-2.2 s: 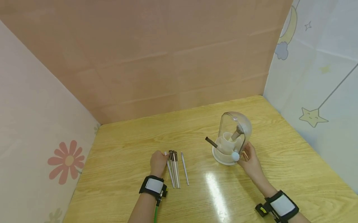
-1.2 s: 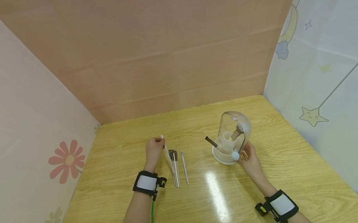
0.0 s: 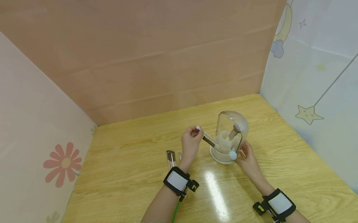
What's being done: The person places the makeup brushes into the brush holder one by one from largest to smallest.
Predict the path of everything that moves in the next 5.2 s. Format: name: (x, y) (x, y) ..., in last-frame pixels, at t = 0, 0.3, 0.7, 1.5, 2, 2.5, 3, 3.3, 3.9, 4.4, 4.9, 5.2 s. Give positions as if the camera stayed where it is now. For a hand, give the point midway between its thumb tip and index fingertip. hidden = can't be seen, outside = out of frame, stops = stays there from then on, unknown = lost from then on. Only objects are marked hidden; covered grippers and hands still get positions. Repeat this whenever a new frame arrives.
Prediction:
slim makeup brush with small dark tip: (169, 165) (169, 165) (169, 165) (169, 165) (169, 165) (169, 165) (168, 169) (167, 169) (163, 167) (168, 146) (190, 132) (197, 132)
left hand: (205, 130) (208, 132) (210, 134) (210, 135) (181, 134) (168, 153) (168, 158) (167, 159) (164, 157) (167, 134) (183, 124) (192, 124)

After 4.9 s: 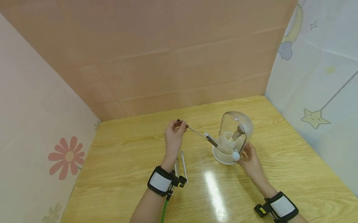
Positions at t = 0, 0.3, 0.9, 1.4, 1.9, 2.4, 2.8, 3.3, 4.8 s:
slim makeup brush with small dark tip: (194, 131) (201, 132) (210, 136) (213, 138) (214, 139) stops
left hand: (187, 122) (196, 124) (207, 129) (210, 131) (211, 132) (212, 132) (213, 133) (206, 130) (174, 159)

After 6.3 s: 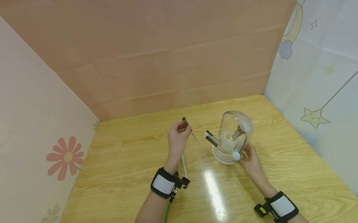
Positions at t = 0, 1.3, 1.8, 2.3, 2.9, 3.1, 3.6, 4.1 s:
slim makeup brush with dark brown tip: (192, 132) (218, 139) (221, 141) (219, 142) (217, 142) stops
left hand: (192, 126) (221, 134) (223, 137) (220, 137) (218, 137) (213, 133) (183, 133) (178, 153)

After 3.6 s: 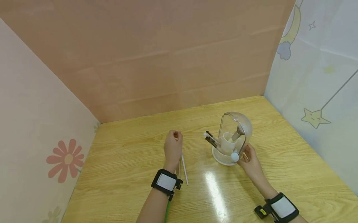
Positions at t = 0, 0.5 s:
left hand: (183, 134) (178, 155)

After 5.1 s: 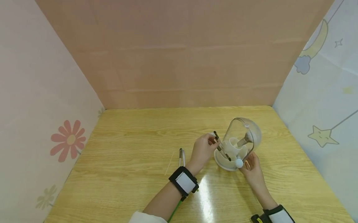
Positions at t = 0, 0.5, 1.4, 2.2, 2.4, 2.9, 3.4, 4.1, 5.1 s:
thin makeup brush with narrow dark tip: (180, 160) (180, 160) (178, 167) (174, 167) (174, 164) (188, 140) (213, 134) (222, 144) (221, 147)
left hand: (221, 143) (191, 135) (182, 159) (179, 158) (179, 156) (192, 133) (213, 127) (225, 138) (224, 140)

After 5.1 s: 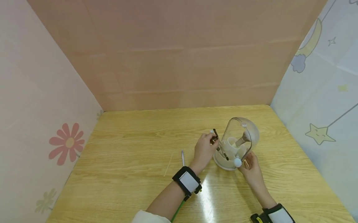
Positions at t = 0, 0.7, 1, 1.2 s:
left hand: (222, 140) (206, 136) (216, 148) (221, 150)

